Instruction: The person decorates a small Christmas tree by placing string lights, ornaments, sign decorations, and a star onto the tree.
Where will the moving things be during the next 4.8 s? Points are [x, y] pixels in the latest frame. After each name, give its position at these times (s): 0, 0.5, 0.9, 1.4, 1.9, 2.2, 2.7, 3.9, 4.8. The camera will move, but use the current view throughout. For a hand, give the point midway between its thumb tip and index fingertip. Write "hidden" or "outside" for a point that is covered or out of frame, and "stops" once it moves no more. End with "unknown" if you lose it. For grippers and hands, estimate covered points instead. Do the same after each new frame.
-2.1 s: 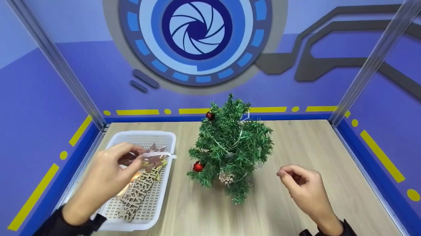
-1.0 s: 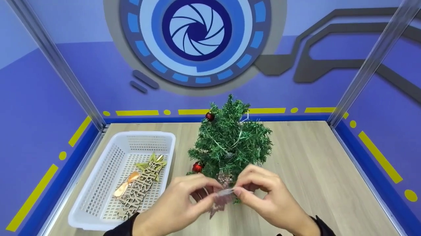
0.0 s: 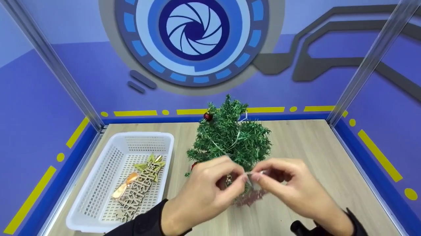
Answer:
pink glitter star ornament: [249, 194] [257, 173] [249, 168] [248, 171] [245, 178] [183, 157] stops
left hand: [246, 181] [243, 159] [239, 147] [234, 149] [239, 152] [231, 155] [195, 178] [210, 185] [218, 182]
right hand: [257, 179] [263, 151] [255, 135] [251, 138] [253, 145] [265, 144] [286, 147] [244, 178] [242, 180]

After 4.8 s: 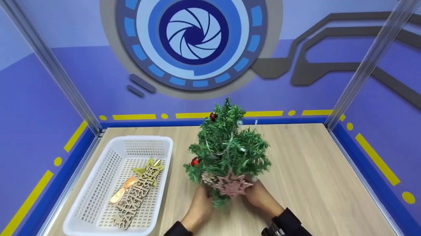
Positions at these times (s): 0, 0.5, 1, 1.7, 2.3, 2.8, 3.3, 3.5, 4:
left hand: [218, 186] [220, 189] [220, 189] [221, 190] [216, 188] [215, 186] [215, 186] [210, 187] [192, 187]

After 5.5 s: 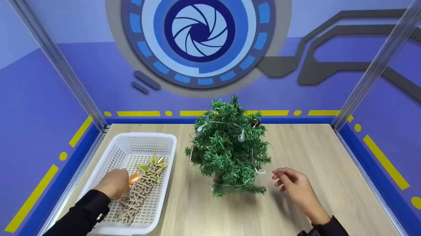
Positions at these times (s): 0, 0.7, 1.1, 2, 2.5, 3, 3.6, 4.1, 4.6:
orange ribbon bow: [131, 181] [130, 184] [129, 184] [126, 181] [123, 183] [124, 186] [125, 162] [132, 149] [184, 146]
left hand: [126, 191] [125, 194] [127, 194] [125, 190] [119, 191] [120, 192] [126, 168] [131, 153] [179, 150]
right hand: [277, 175] [280, 177] [280, 177] [278, 178] [279, 178] [279, 179] [282, 177] [285, 173] [279, 154]

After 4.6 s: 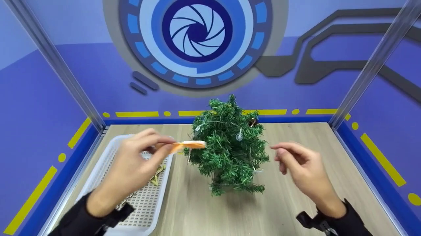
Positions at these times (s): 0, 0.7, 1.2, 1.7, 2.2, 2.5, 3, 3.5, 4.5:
orange ribbon bow: [182, 145] [223, 151] [217, 152] stops
left hand: [178, 149] [208, 154] [201, 153] [201, 149] [202, 149] [201, 151] [202, 148] [180, 145] [159, 173]
right hand: [277, 152] [241, 153] [236, 154] [235, 151] [235, 150] [237, 151] [238, 153] [253, 154] [284, 166]

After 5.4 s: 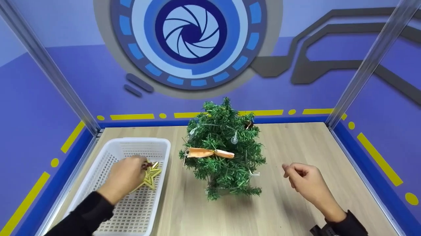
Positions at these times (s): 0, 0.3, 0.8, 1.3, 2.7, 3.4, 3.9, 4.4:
wooden Merry Christmas sign: [130, 185] [130, 174] [132, 171] [167, 183] [227, 196] [228, 183] [224, 173] [222, 174]
left hand: [147, 170] [140, 153] [116, 143] [136, 154] [213, 184] [200, 154] [198, 144] [196, 146]
right hand: [286, 173] [292, 169] [281, 180] [252, 182] [250, 169] [251, 154] [243, 138] [238, 138]

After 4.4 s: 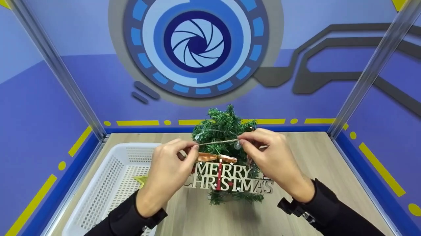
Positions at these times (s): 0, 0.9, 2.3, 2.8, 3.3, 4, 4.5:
wooden Merry Christmas sign: [225, 178] [224, 183] [227, 191] stops
gold star tree topper: [142, 181] [142, 181] [142, 181] [142, 181] [142, 181] [142, 181] [153, 179]
left hand: [200, 150] [202, 156] [206, 162] [205, 162] [186, 158] [149, 176] [152, 190]
right hand: [241, 143] [239, 151] [237, 160] [237, 163] [263, 154] [284, 159] [277, 174]

